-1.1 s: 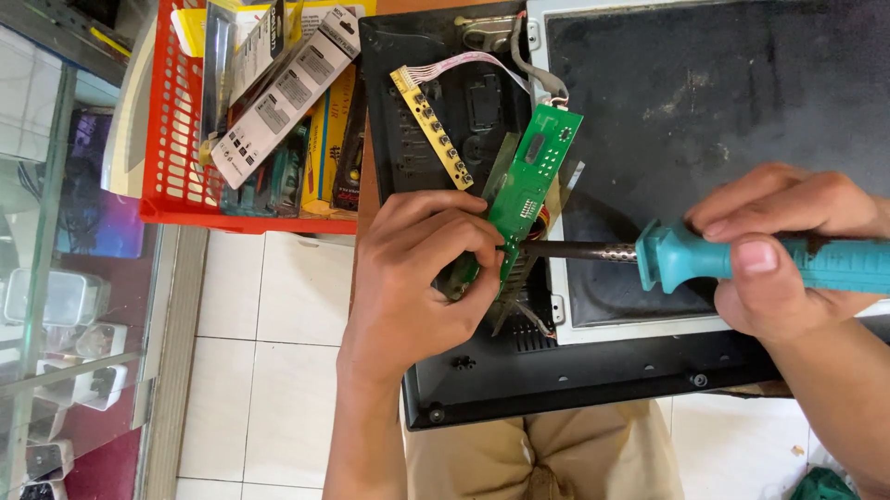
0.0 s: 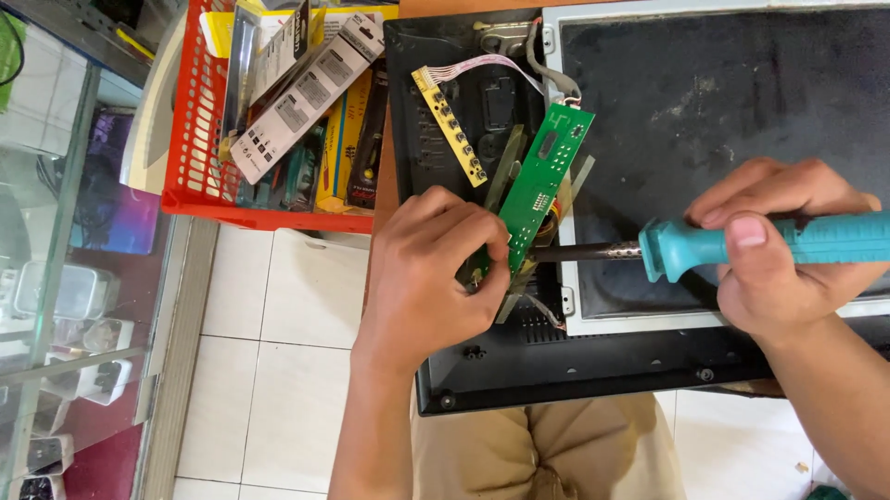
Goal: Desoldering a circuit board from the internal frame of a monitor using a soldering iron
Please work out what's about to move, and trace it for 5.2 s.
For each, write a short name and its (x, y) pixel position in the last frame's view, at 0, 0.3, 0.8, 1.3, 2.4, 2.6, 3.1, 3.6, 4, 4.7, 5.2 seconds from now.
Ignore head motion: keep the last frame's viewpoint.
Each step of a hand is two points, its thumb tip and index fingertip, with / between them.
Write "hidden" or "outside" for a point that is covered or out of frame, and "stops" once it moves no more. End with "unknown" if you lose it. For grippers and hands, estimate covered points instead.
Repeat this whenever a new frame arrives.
teal-handled soldering iron: (709, 247) (706, 249) (708, 249) (707, 248) (698, 259) (699, 258) (699, 257) (699, 258) (698, 260) (729, 231) (794, 178)
left hand: (488, 249)/(493, 261) (483, 249)/(491, 265) (487, 251)/(489, 263) (490, 250)/(490, 263) (479, 267)/(479, 283) (479, 267)/(479, 283) (478, 264)/(476, 281) (487, 262)/(483, 276) (490, 262)/(484, 278) (478, 246)/(488, 245) (474, 210)/(504, 214)
right hand: (741, 212)/(724, 219) (738, 216)/(721, 224) (736, 216)/(723, 222) (734, 217)/(722, 221) (721, 229)/(706, 232) (718, 231)/(708, 232) (716, 231)/(708, 233) (712, 232)/(703, 232) (710, 234)/(698, 234) (783, 197)/(748, 207) outside/(835, 166)

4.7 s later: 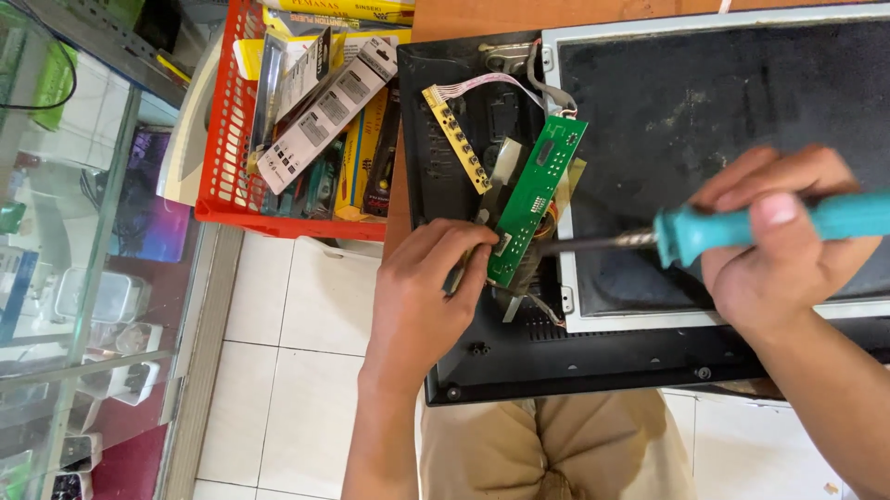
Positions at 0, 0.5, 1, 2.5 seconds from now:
teal-handled soldering iron: (720, 231) (779, 180) (811, 165) (876, 110)
green circuit board: (537, 200) (540, 201) (537, 184) (637, 168)
left hand: (482, 246)/(491, 244) (478, 211)/(505, 215) (537, 199)/(509, 206) (635, 206)/(620, 212)
right hand: (768, 197)/(740, 208) (870, 140)/(819, 168) outside/(843, 148) outside

